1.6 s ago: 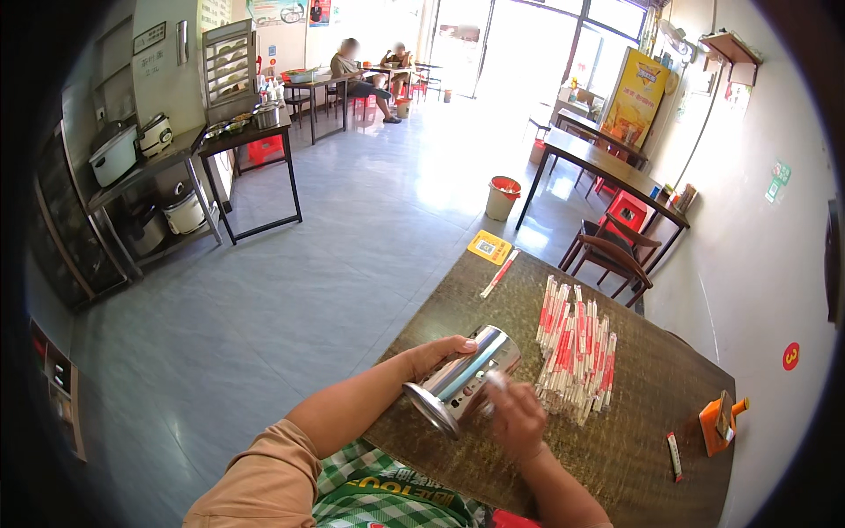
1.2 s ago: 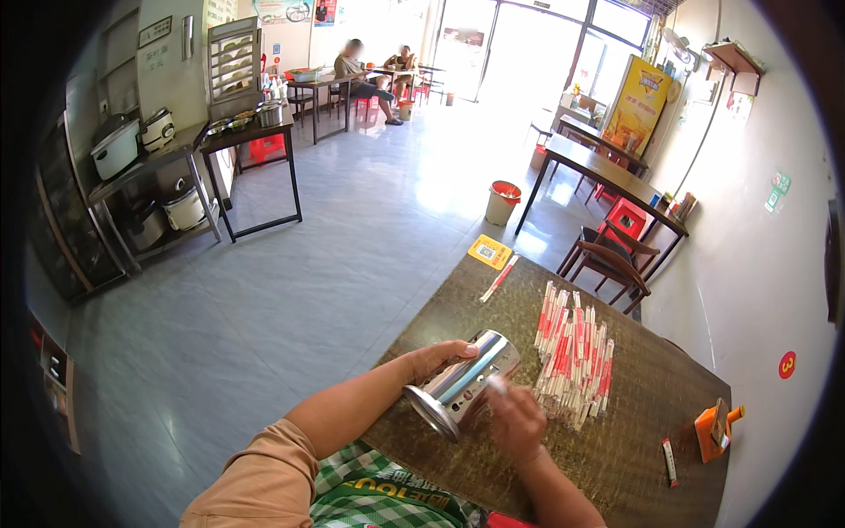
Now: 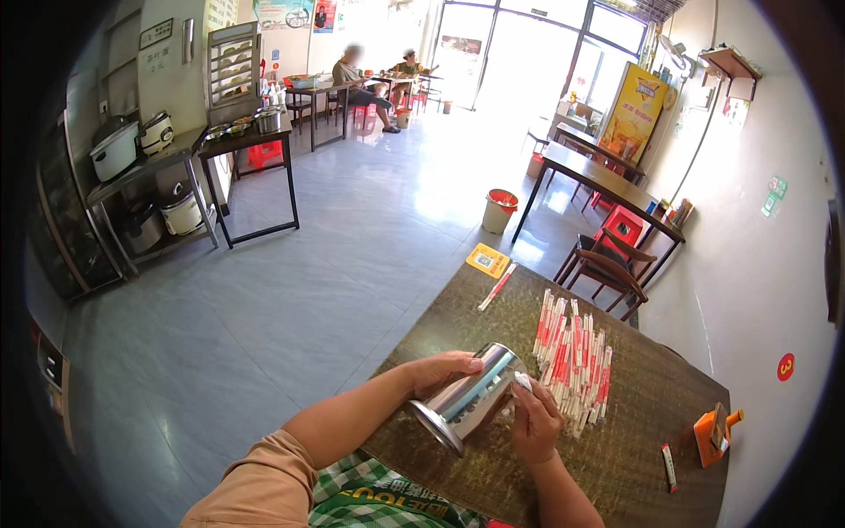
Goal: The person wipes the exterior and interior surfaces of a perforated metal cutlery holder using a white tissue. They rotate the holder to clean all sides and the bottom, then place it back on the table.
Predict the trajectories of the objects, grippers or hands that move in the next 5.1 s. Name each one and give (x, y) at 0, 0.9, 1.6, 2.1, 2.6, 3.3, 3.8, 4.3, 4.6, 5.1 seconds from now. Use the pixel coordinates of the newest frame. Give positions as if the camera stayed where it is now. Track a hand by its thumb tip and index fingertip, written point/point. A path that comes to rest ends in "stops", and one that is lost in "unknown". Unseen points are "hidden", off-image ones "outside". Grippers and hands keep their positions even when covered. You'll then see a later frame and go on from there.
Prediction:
perforated metal cutlery holder: (470, 397) (465, 391) (464, 389) (463, 386) (460, 386) stops
crumpled white tissue: (522, 383) (457, 430) (512, 391) (485, 400) (509, 378) (486, 398) (508, 382) (496, 394) (487, 419) (516, 393)
left hand: (481, 364)/(492, 376) (474, 360)/(485, 384) (472, 354)/(484, 380) (467, 350)/(486, 352) (470, 355)/(485, 361) (470, 360)/(484, 372) stops
right hand: (521, 396)/(517, 385) (477, 433)/(461, 425) (516, 401)/(507, 389) (485, 425)/(475, 410) (508, 400)/(501, 385) (490, 410)/(486, 401) (505, 400)/(502, 388) (494, 409)/(488, 399) (490, 418)/(491, 399) (522, 381)/(531, 383)

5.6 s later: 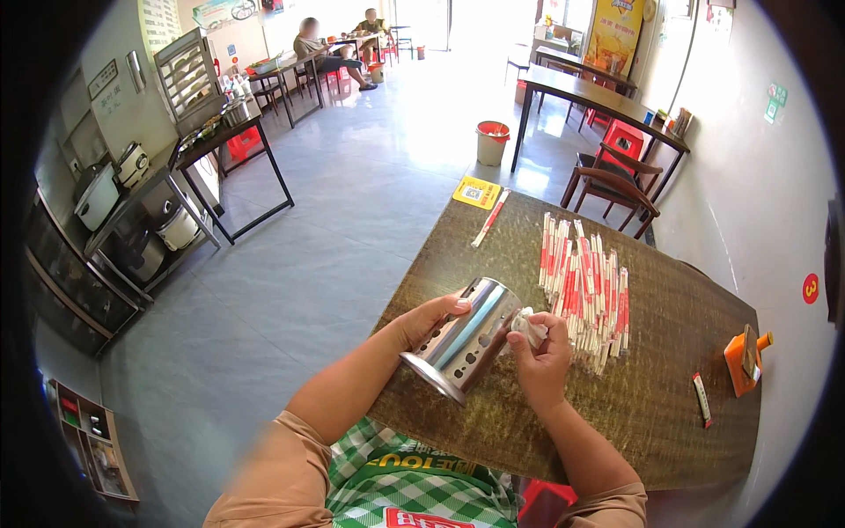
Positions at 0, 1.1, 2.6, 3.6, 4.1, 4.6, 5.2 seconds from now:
crumpled white tissue: (527, 329) (515, 339) (499, 359) (511, 340) (510, 343) (528, 334) (517, 338)
right hand: (514, 330)/(530, 323) (526, 336)/(517, 333) (496, 358)/(498, 348) (506, 345)/(510, 333) (508, 346)/(511, 333) (532, 326)/(534, 318) (504, 345)/(509, 335)

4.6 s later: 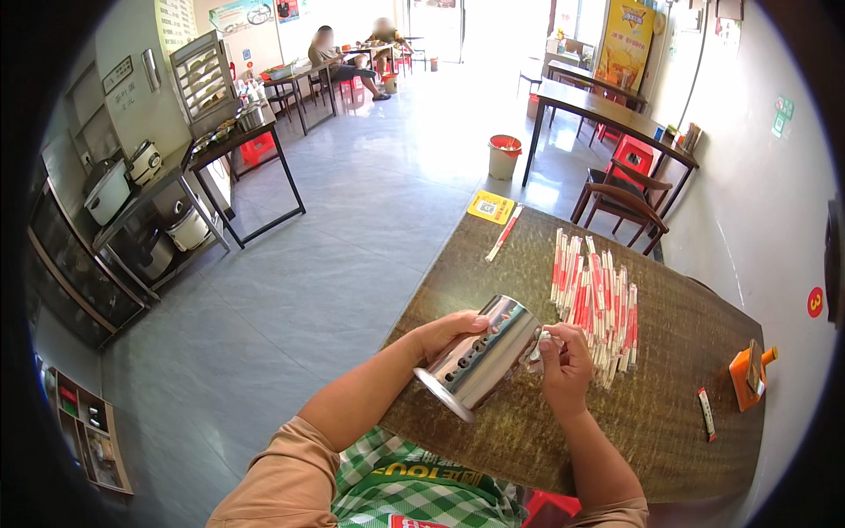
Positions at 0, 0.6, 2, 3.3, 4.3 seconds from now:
crumpled white tissue: (539, 347) (528, 351) (512, 369) (518, 365) (520, 359)
right hand: (543, 339)/(545, 331) (515, 358)/(521, 348) (511, 365)/(514, 354) stops

